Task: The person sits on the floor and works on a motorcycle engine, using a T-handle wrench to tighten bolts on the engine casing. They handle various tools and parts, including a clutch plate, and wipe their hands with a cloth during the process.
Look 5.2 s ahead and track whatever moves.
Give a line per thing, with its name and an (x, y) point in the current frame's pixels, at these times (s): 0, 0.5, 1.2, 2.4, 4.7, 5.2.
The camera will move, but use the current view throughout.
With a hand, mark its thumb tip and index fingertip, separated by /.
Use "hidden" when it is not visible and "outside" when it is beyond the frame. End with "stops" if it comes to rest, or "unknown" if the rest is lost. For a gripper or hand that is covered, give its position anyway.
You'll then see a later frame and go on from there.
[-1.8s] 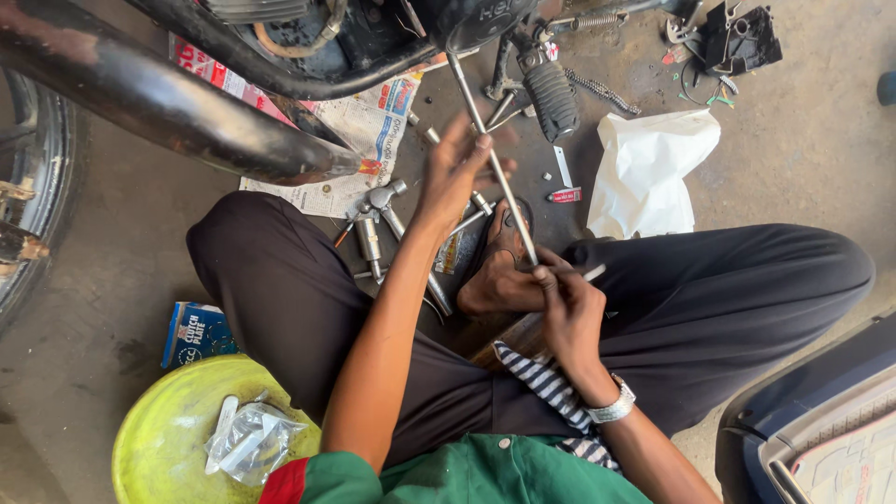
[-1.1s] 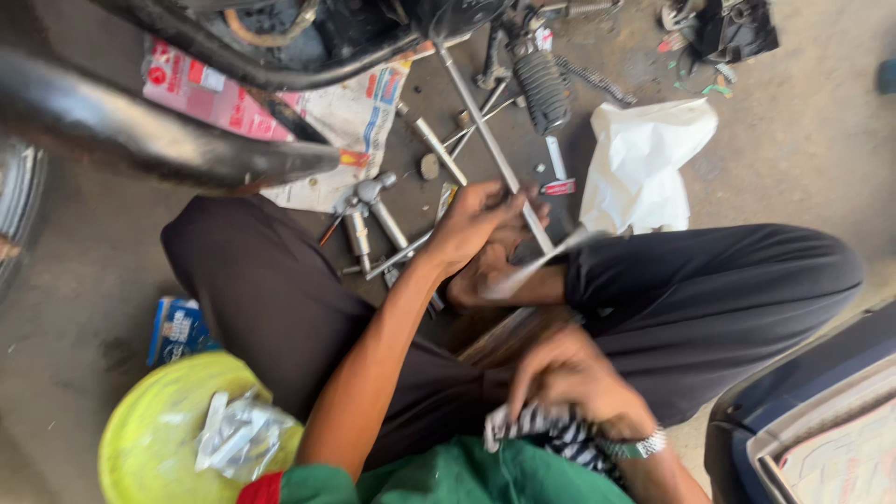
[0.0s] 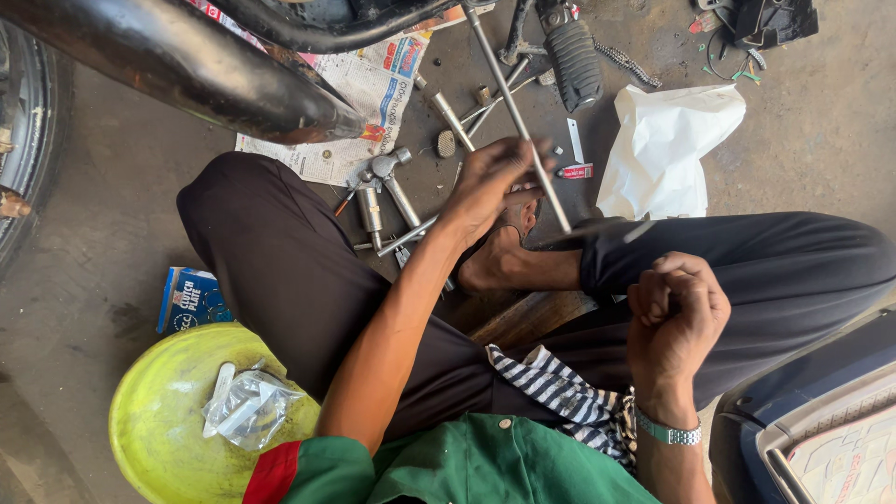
long steel T-handle wrench: (521, 129) (502, 140) (499, 145) (509, 134) (520, 135) (524, 135)
left hand: (532, 158)/(546, 144) (512, 163)/(522, 151) (511, 180)/(519, 155) (525, 161)/(532, 143) (531, 148)/(538, 133) (534, 148)/(538, 134)
right hand: (676, 270)/(659, 269) (826, 234)/(812, 235) (556, 164)/(556, 156) (768, 36)/(788, 31) unknown

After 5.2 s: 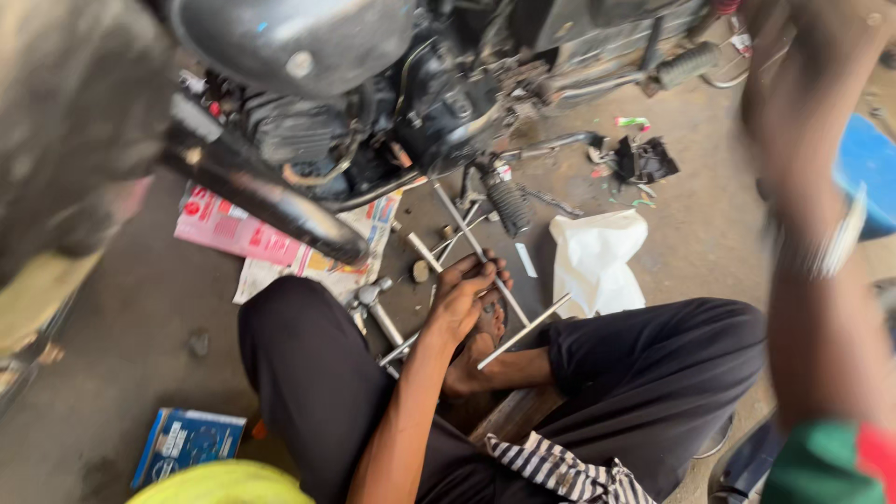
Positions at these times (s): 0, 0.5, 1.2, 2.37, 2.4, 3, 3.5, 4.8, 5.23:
long steel T-handle wrench: (484, 260) (481, 256) (485, 241) (475, 219) (480, 220) (490, 221) (478, 224) (480, 231) (487, 232)
left hand: (493, 269)/(495, 259) (484, 256)/(496, 249) (473, 221)/(474, 194) (486, 238)/(500, 220) (503, 257)/(515, 239) (522, 269)/(537, 254) (501, 255)/(507, 207) (498, 247)/(504, 213) (503, 247)/(495, 222)
right hand: (701, 139)/(691, 123) (517, 282)/(503, 299) (527, 319)/(525, 291) (546, 316)/(528, 300) (549, 312)/(527, 301) (521, 454)/(501, 451) (520, 446)/(501, 454) (545, 343)/(555, 322) (544, 307)/(542, 296)

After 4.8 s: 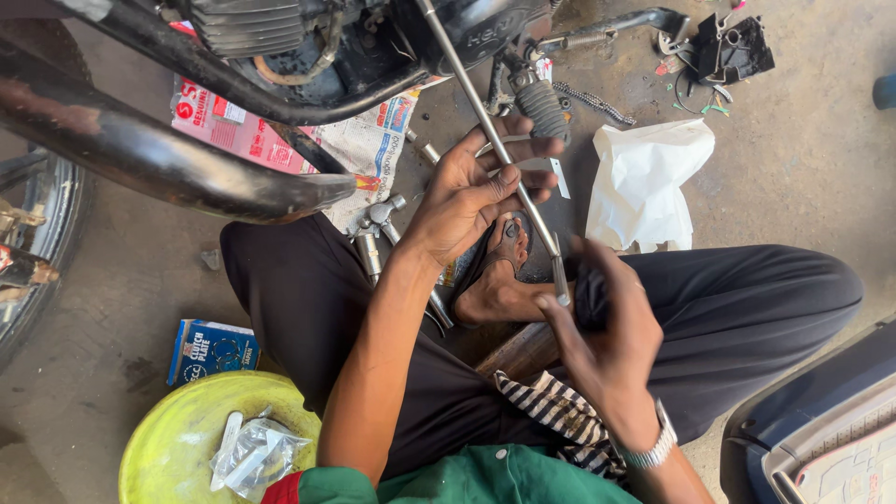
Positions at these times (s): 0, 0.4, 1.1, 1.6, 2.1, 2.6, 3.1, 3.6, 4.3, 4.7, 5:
long steel T-handle wrench: (498, 147) (508, 149) (525, 152) (591, 114) (615, 108) (620, 116) (625, 121) (617, 117) (614, 125) (607, 116) (623, 111)
left hand: (520, 170)/(532, 123) (526, 170)/(519, 136) (534, 154)/(515, 87) (594, 123)/(577, 61) (663, 193)/(669, 181) (642, 148)/(664, 127) (642, 156)/(667, 107) (641, 157)/(634, 135) (632, 147)/(634, 121) (610, 196)/(597, 141) (648, 203)/(652, 183)
right hand: (567, 295)/(583, 267) (572, 248)/(571, 232) (582, 275)/(588, 246) (630, 250)/(634, 217) (729, 244)/(710, 217) (683, 333)/(656, 336) (715, 310)/(695, 306) (684, 243)/(725, 215) (660, 222)/(681, 170) (615, 200)/(644, 149) (626, 186)/(657, 149)

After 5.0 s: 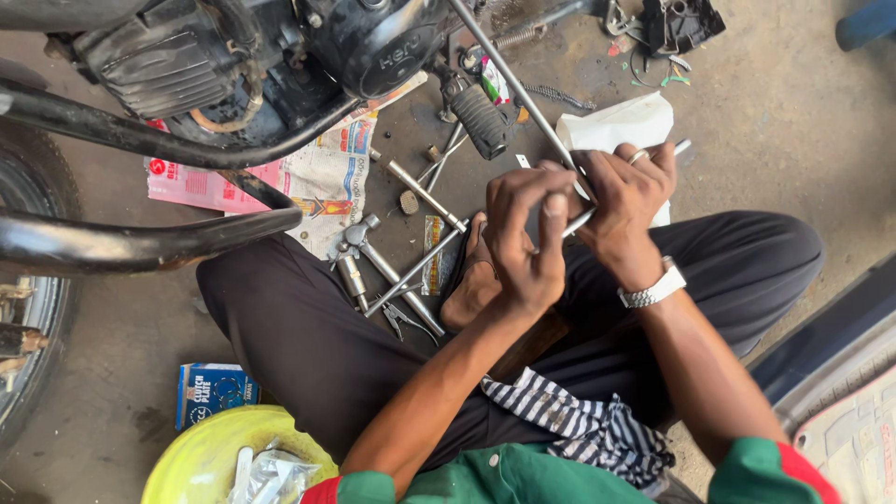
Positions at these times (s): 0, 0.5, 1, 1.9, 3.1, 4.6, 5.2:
long steel T-handle wrench: (532, 109) (518, 91) (526, 90) (466, 133) (485, 119) (470, 159) (424, 158)
left hand: (562, 194)/(565, 174) (734, 160)/(764, 128) (788, 140)/(810, 104) (456, 80)/(377, 9) (429, 91)/(388, 26) (453, 130)/(386, 75) (419, 141)/(354, 79)
right hand: (556, 178)/(579, 138) (629, 197)/(605, 183) (603, 152)/(592, 139) (485, 178)/(495, 170) (505, 182)/(522, 158) (505, 216)/(509, 224) (473, 217)/(468, 183)

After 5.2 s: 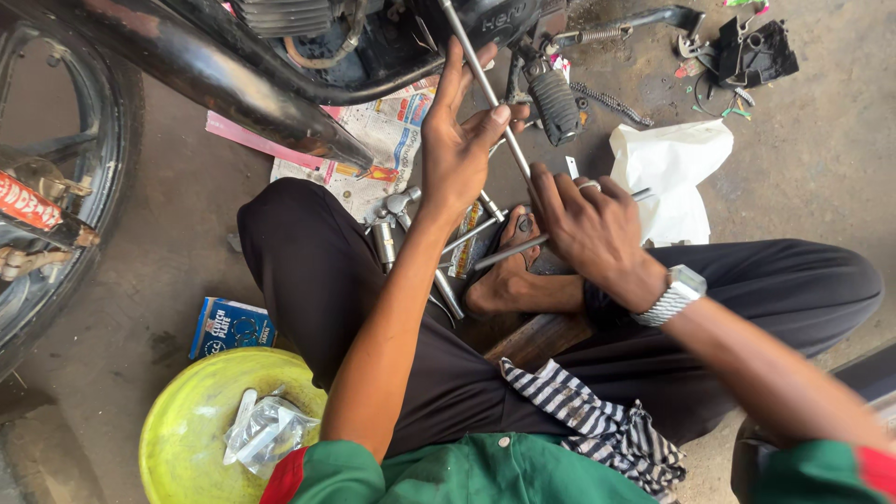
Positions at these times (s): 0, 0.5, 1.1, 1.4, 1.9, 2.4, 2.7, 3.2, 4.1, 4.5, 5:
long steel T-handle wrench: (505, 129) (506, 122) (503, 119) (505, 114) (502, 111) (503, 114) (491, 122) (496, 161) stops
left hand: (506, 111)/(456, 37) (500, 92)/(458, 18) (525, 194)/(548, 150) (544, 176)/(548, 150) (539, 172)/(541, 150) (543, 171)/(545, 154) (511, 150)/(507, 121) (469, 96)/(456, 54) (517, 191)/(531, 182) (537, 218)/(527, 186) (538, 218)/(516, 193)
right hand: (538, 198)/(543, 163) (573, 197)/(538, 142) (564, 241)/(544, 173) (545, 224)/(558, 185) (541, 220)/(537, 195) (539, 217)/(530, 200) (531, 239)/(523, 216) (521, 240)/(520, 206) (523, 237)/(528, 215) (517, 236)/(516, 228) (517, 239)/(519, 233)

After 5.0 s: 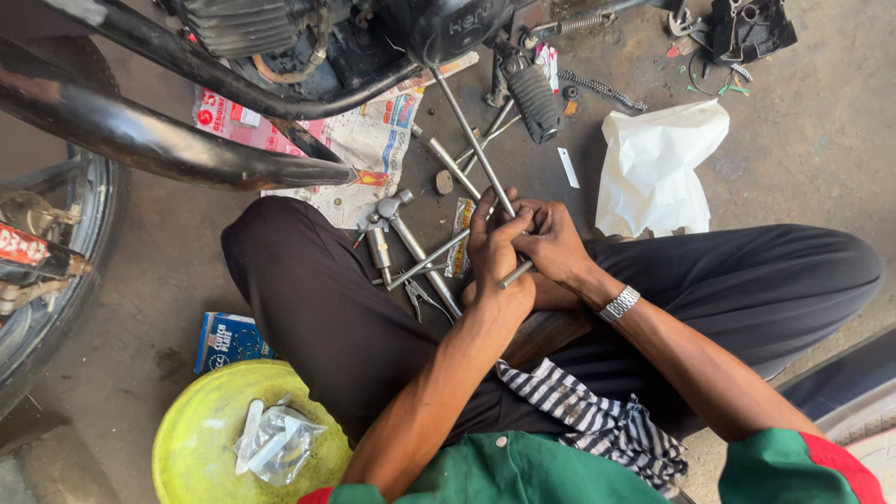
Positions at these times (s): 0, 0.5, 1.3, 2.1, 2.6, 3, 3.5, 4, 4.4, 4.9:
long steel T-handle wrench: (483, 160) (480, 157) (467, 189) (367, 185) stops
left hand: (525, 217)/(502, 192) (525, 212)/(497, 186) (475, 196)/(482, 187) (422, 181)/(426, 192) (486, 110)/(489, 87) outside outside outside outside outside
right hand: (506, 239)/(507, 232) (503, 240)/(501, 233) (493, 277)/(493, 252) (494, 206)/(483, 184) unknown

